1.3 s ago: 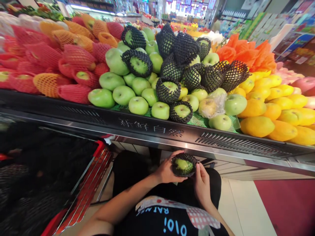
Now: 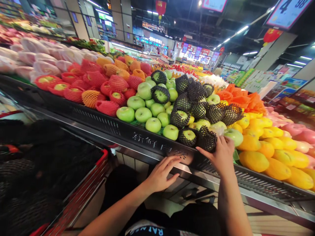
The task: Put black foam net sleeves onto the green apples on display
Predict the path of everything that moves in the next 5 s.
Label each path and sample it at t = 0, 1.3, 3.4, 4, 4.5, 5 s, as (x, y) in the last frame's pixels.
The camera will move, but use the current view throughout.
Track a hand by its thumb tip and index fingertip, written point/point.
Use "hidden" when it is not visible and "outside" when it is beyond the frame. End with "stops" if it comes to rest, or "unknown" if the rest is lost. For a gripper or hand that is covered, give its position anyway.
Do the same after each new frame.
green apple: (153, 125) (153, 125) (154, 124) (148, 130) (178, 185) (179, 187)
black foam net sleeve: hidden (188, 185) (188, 199) (188, 192) (176, 199) (177, 205)
left hand: (177, 174)/(182, 160) (179, 189)/(179, 184) (159, 129)/(150, 118) (152, 139)/(140, 124) (180, 205)/(179, 173) (175, 182)/(181, 178)
right hand: (197, 147)/(210, 133) (198, 192)/(199, 180) (197, 202)/(198, 194) (193, 193)/(189, 187) (172, 222)/(169, 206) (178, 203)/(179, 197)

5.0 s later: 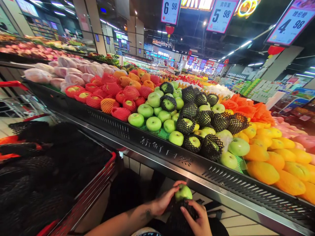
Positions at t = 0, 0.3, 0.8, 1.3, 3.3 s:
green apple: (184, 195) (185, 197) (186, 202) (186, 198) (185, 202)
black foam net sleeve: (181, 214) (176, 217) (188, 207) (188, 199) (183, 203)
left hand: (180, 189)/(185, 185) (185, 200)/(187, 189) (185, 203)/(191, 194) (181, 191)/(183, 182) (182, 189)/(177, 197)
right hand: (182, 211)/(183, 205) (172, 220)/(167, 222) (188, 196)/(189, 197) (199, 192)/(186, 195) (195, 206)/(192, 208)

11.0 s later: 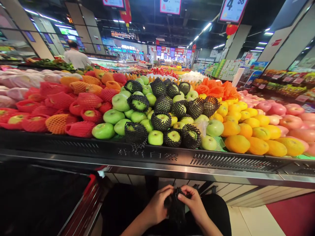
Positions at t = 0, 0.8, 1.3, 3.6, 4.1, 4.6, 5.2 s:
green apple: (103, 131) (103, 131) (103, 131) (168, 186) (173, 191) (175, 206) (172, 189)
black foam net sleeve: (176, 205) (185, 202) (183, 205) hidden hidden (184, 204) (174, 192)
left hand: (174, 210)/(178, 200) (171, 198)/(168, 196) (144, 133)/(140, 121) (164, 192)/(170, 179) (173, 198)/(179, 192) (181, 228)/(180, 211) (161, 184)/(170, 189)

